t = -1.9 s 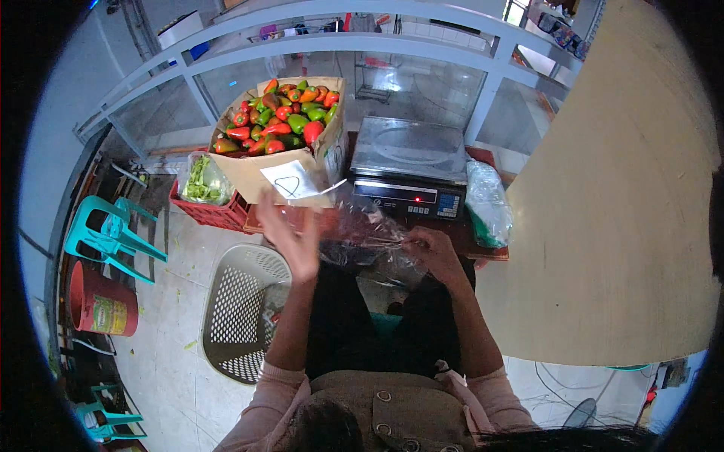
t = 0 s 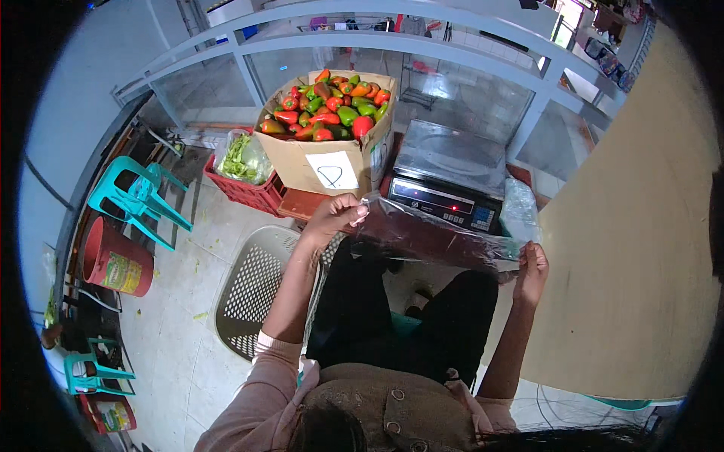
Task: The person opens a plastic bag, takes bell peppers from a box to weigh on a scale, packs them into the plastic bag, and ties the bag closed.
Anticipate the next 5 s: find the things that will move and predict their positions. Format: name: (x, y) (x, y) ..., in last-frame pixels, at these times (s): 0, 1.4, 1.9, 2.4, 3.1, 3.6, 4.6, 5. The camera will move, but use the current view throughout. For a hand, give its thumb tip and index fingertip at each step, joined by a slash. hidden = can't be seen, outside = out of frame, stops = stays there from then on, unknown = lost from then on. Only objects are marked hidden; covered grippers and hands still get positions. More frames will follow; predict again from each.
clear plastic bag: (436, 237) (420, 259) (422, 270) (411, 272) (411, 268) (417, 285) (405, 283) (416, 275)
left hand: (364, 208)/(361, 215) (418, 217)/(420, 222) (413, 207)/(413, 226) (405, 219)/(412, 231) (396, 222)/(409, 232) (409, 275)/(421, 269) (383, 223)/(394, 223) (395, 254)/(403, 252)
right hand: (533, 243)/(526, 253) (432, 235)/(432, 243) (440, 228)/(434, 244) (428, 239)/(424, 249) (429, 239)/(421, 253) (452, 236)/(442, 252) (420, 274)/(416, 276) (470, 244)/(456, 245)

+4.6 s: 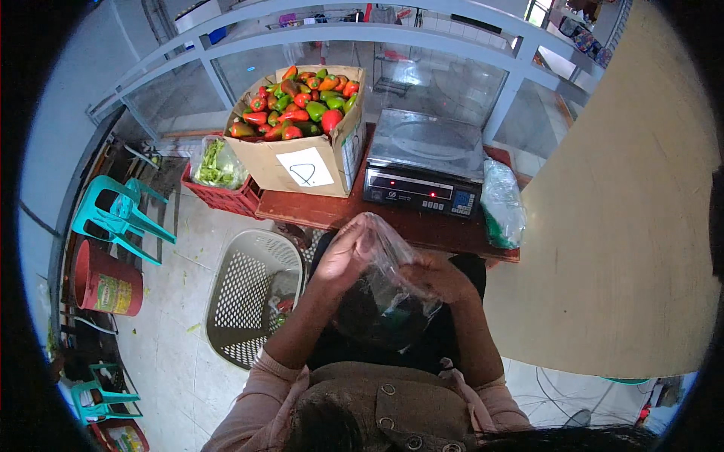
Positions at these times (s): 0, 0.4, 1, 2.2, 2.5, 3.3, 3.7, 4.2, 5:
clear plastic bag: (387, 277) (398, 268) (398, 261) (402, 251) (413, 250) (411, 242) (395, 239) (393, 232) (387, 249)
red bell pepper: (330, 120) (330, 120) (330, 120) (330, 120) (330, 120) (349, 123) (404, 231) (393, 229) hidden
left hand: (358, 218)/(370, 217) (374, 248)/(383, 245) (354, 215)/(373, 230) (389, 245)/(394, 236) (390, 248)/(392, 236) (391, 241)/(388, 231) (383, 239)/(377, 226) (396, 248)/(394, 240) (373, 252)/(376, 250)
right hand: (402, 266)/(399, 268) (450, 231)/(436, 233) (450, 257)/(441, 269) (407, 242)/(406, 231) (362, 138)/(360, 125) (353, 115)/(360, 112) (404, 242)/(412, 222) (403, 233)/(400, 228) (383, 260)/(383, 247)

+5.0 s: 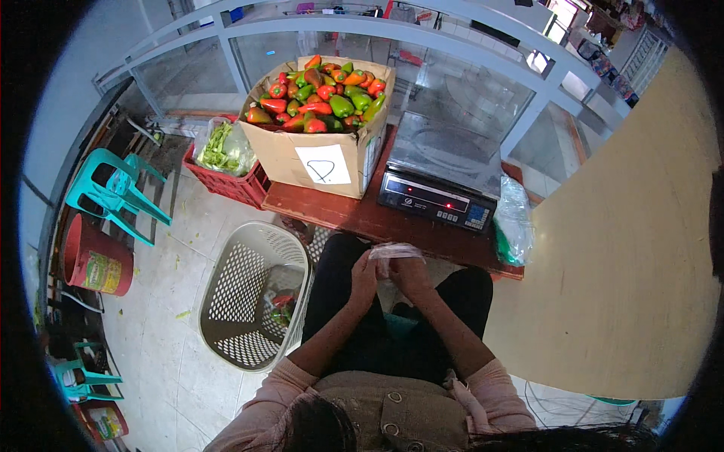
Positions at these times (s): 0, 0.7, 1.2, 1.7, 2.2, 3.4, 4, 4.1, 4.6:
clear plastic bag: (395, 255) (399, 265) (405, 280) (408, 276) (402, 284) (406, 284) (399, 274) (393, 273) (399, 273)
orange bell pepper: (355, 78) (355, 78) (355, 78) (355, 78) (358, 84) (311, 80) (381, 93) (402, 183) hidden
left hand: (381, 258)/(383, 256) (382, 263)/(376, 262) (395, 275)/(395, 260) (395, 267)/(394, 257) (389, 271)/(391, 262) (399, 272)/(400, 261) (384, 261)/(388, 251) (378, 259)/(381, 251) (395, 264)/(394, 255)
right hand: (389, 267)/(390, 253) (398, 270)/(398, 257) (406, 282)/(404, 276) (386, 96)/(388, 90) (364, 90)/(359, 76) (316, 87)/(309, 71) (369, 114)/(378, 95) (394, 196)/(406, 177) (392, 277)/(389, 271)

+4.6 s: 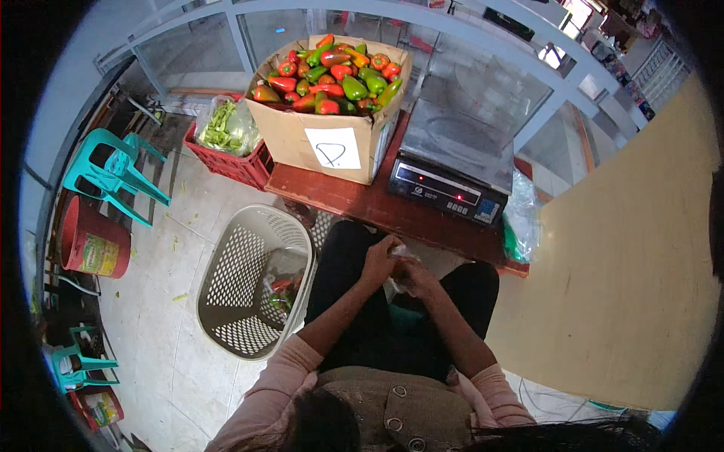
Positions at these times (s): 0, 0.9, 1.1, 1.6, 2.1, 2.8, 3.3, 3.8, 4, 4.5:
clear plastic bag: (402, 262) (402, 269) (407, 269) (406, 273) (398, 259) (405, 258) (402, 263) (411, 274) (415, 263) (424, 237)
orange bell pepper: hidden hidden (400, 269) (395, 262) (389, 254) hidden hidden hidden hidden hidden
green bell pepper: (354, 88) (354, 88) (354, 88) (346, 94) (424, 150) (401, 266) hidden hidden hidden (402, 249)
left hand: (399, 253)/(398, 244) (396, 254)/(397, 246) (393, 254)/(396, 247) (396, 256)/(398, 250) (384, 237)/(388, 237) (398, 257)/(397, 248) (391, 255)/(392, 248) (403, 268)/(406, 264) (405, 257)/(407, 250) (415, 209)/(419, 205)
right hand: (394, 266)/(391, 259) (400, 272)/(401, 270) (394, 166)/(398, 166) (341, 104)/(339, 79) (442, 140)/(415, 135) (400, 256)/(395, 253) (385, 270)/(391, 252) (399, 264)/(395, 260) (404, 257)/(405, 249) (435, 248)/(452, 216)

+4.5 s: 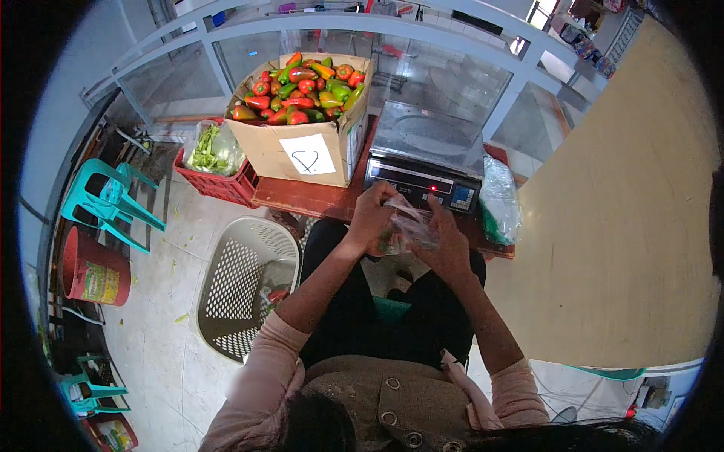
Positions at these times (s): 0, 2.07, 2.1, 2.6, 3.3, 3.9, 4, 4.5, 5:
clear plastic bag: (405, 227) (335, 232) (331, 236) (335, 234) (340, 223) (383, 190) (411, 180) (441, 121) (428, 135)
red bell pepper: hidden hidden hidden hidden hidden (398, 205) (427, 195) (446, 135) (442, 132)
orange bell pepper: hidden (327, 242) (326, 244) (336, 241) (357, 225) (376, 211) (407, 200) hidden hidden
green bell pepper: (385, 241) (325, 222) (326, 227) (331, 222) (304, 231) (355, 205) (389, 192) (404, 155) (415, 128)
left hand: (394, 202)/(397, 198) (355, 195)/(359, 200) (357, 198)/(360, 204) (359, 203)/(360, 208) (331, 199)/(337, 202) (341, 172)/(346, 173) (329, 184)/(333, 186) (344, 239)/(344, 237) (344, 240)/(343, 238)
right hand: (416, 236)/(429, 203) (374, 236)/(372, 218) (370, 236)/(369, 219) (363, 229)/(359, 217) (343, 220)/(339, 207) (415, 162)/(413, 155) (434, 144)/(431, 134) (462, 110)/(459, 100) (440, 143)/(439, 123)

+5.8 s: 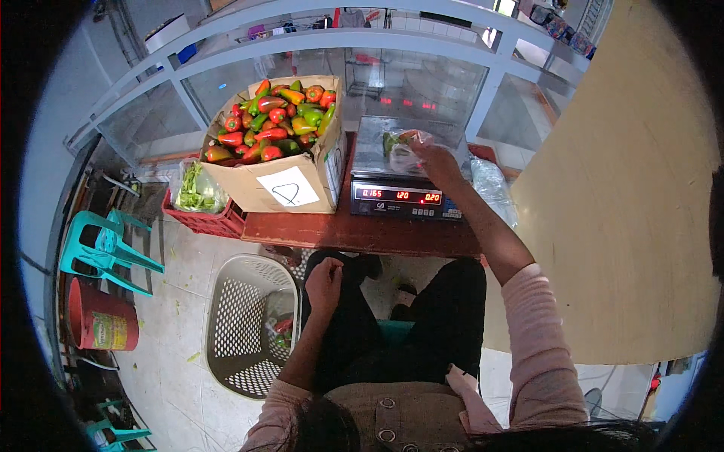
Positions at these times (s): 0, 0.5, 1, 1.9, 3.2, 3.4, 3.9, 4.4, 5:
clear plastic bag: (407, 150) (386, 257) (400, 271) (398, 243) (422, 280) (418, 267) (414, 236) (413, 255) (420, 257)
red bell pepper: (419, 141) (400, 296) (404, 290) (412, 277) (421, 327) (417, 304) (405, 277) (411, 276) hidden
green bell pepper: (391, 144) (391, 216) (388, 318) (369, 271) hidden hidden hidden hidden hidden
left hand: (338, 268)/(337, 264) (415, 259)/(404, 224) (405, 271)/(407, 262) (422, 208)/(420, 191) (415, 286)/(417, 294) (397, 264)/(395, 275) (396, 254)/(403, 251) (398, 250)/(405, 248) (385, 273)/(388, 258)
right hand: (415, 159)/(412, 135) (394, 234)/(393, 228) (414, 255)/(412, 236) (393, 241)/(384, 233) (434, 238)/(429, 227) (514, 193)/(500, 188) (393, 231)/(386, 234) (430, 199)/(426, 223) (387, 276)/(383, 247)

